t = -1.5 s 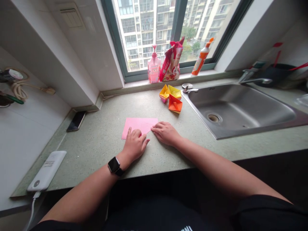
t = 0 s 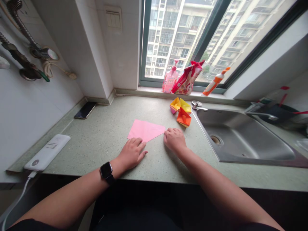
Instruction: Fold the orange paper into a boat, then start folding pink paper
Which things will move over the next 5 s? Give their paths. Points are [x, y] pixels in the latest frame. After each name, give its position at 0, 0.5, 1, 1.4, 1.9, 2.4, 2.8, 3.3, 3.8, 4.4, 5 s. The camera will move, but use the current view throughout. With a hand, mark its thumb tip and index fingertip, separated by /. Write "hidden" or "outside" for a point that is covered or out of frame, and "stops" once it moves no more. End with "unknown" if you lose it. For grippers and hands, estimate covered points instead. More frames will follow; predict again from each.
left hand: [146, 152]/[146, 145] [147, 151]/[147, 144] [138, 141]/[140, 144] [138, 139]/[141, 141] [136, 133]/[140, 135] [138, 136]/[139, 136] [138, 136]/[142, 131] [140, 135]/[142, 130] stops
right hand: [165, 135]/[164, 137] [153, 139]/[149, 136] [152, 139]/[148, 137] [152, 138]/[149, 137] [148, 140]/[145, 139] [150, 148]/[144, 145] [151, 150]/[147, 150] [151, 149]/[144, 145] [150, 148]/[145, 146] [150, 149]/[146, 149] [149, 149]/[143, 144]

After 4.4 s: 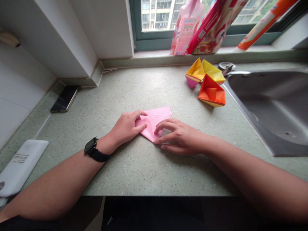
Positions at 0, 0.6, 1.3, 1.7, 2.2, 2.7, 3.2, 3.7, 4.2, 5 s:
pink paper sheet: [152, 123] [152, 122] [151, 122] [151, 123] [147, 122] stops
left hand: [145, 124]/[147, 118] [146, 125]/[147, 118] [146, 123]/[147, 116] [145, 124]/[146, 116] [152, 147]/[156, 146] [150, 148]/[156, 146] [148, 151]/[156, 147] [148, 152]/[157, 146] [148, 152]/[157, 147] [145, 147]/[150, 145]
right hand: [162, 147]/[155, 147] [159, 146]/[151, 140] [153, 132]/[148, 126] [156, 128]/[148, 125] [157, 128]/[147, 124] [156, 128]/[148, 125] [156, 128]/[148, 125] [156, 131]/[149, 129] [156, 131]/[149, 129] [152, 137]/[150, 129]

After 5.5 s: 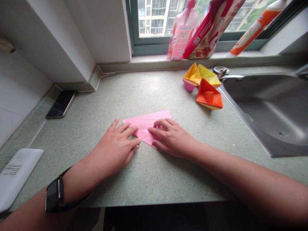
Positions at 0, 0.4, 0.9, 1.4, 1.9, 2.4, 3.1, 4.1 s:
left hand: [137, 146]/[140, 144] [150, 158]/[155, 150] [138, 146]/[140, 144] [128, 136]/[127, 139] [124, 137]/[125, 135] [150, 160]/[152, 143] [122, 135]/[124, 134] [148, 150]/[155, 143]
right hand: [153, 141]/[149, 132] [154, 140]/[148, 131] [153, 142]/[148, 131] [153, 142]/[148, 131] [153, 142]/[148, 131] [153, 141]/[149, 132] [154, 141]/[148, 131] [155, 132]/[148, 128]

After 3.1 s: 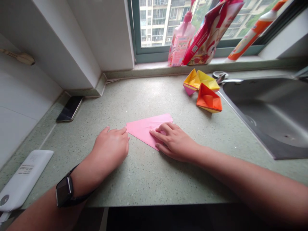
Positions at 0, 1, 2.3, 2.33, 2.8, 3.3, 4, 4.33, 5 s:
left hand: [126, 137]/[127, 137] [151, 152]/[157, 146] [155, 162]/[161, 152] [155, 161]/[161, 152] [153, 155]/[157, 145] [150, 148]/[154, 141] stops
right hand: [156, 143]/[150, 134] [157, 135]/[150, 131] [160, 141]/[155, 142] [160, 141]/[155, 143] [156, 135]/[153, 132] [161, 129]/[160, 127] [159, 129]/[157, 128] [158, 134]/[155, 132] [162, 152]/[161, 154]

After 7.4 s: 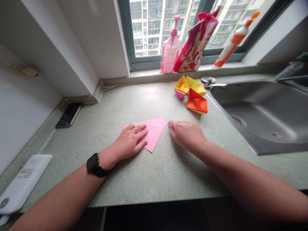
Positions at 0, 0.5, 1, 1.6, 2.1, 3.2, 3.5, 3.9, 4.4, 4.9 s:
pink paper sheet: [150, 131] [150, 132] [148, 131] [151, 138] [152, 138] [156, 137] [155, 138] [151, 137] [154, 132] [152, 132]
left hand: [146, 141]/[150, 131] [145, 143]/[145, 127] [147, 150]/[149, 142] [143, 148]/[151, 141] [144, 133]/[148, 125] [175, 158]/[164, 137] [166, 163]/[163, 139] [155, 154]/[157, 146] [153, 146]/[155, 140] [152, 145]/[153, 137]
right hand: [169, 127]/[169, 126] [159, 136]/[155, 134] [160, 138]/[159, 138] [156, 143]/[151, 140] [155, 145]/[151, 143] [169, 114]/[164, 112] [169, 113]/[164, 112] [173, 119]/[166, 116] [172, 117]/[168, 115] [170, 118]/[165, 116]

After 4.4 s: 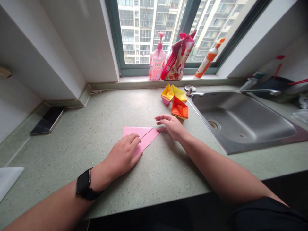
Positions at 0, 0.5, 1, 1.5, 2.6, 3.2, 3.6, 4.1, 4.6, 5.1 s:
pink paper sheet: [141, 137] [139, 137] [139, 136] [139, 138] [141, 146] [140, 147] [139, 147] [139, 148] [140, 145] [139, 145]
left hand: [140, 151]/[142, 145] [139, 150]/[140, 142] [139, 149]/[139, 142] [135, 149]/[135, 143] [133, 154]/[132, 157] [126, 155]/[125, 161] [129, 152]/[125, 158] [129, 146]/[124, 152] [140, 157]/[145, 147] [151, 172]/[146, 148]
right hand: [158, 122]/[155, 120] [157, 123]/[152, 121] [155, 133]/[147, 130] [153, 136]/[152, 139] [150, 148]/[151, 152] [153, 152]/[152, 153] [152, 146]/[153, 149] [153, 140]/[148, 140] [150, 139]/[147, 139] [150, 139]/[146, 138]

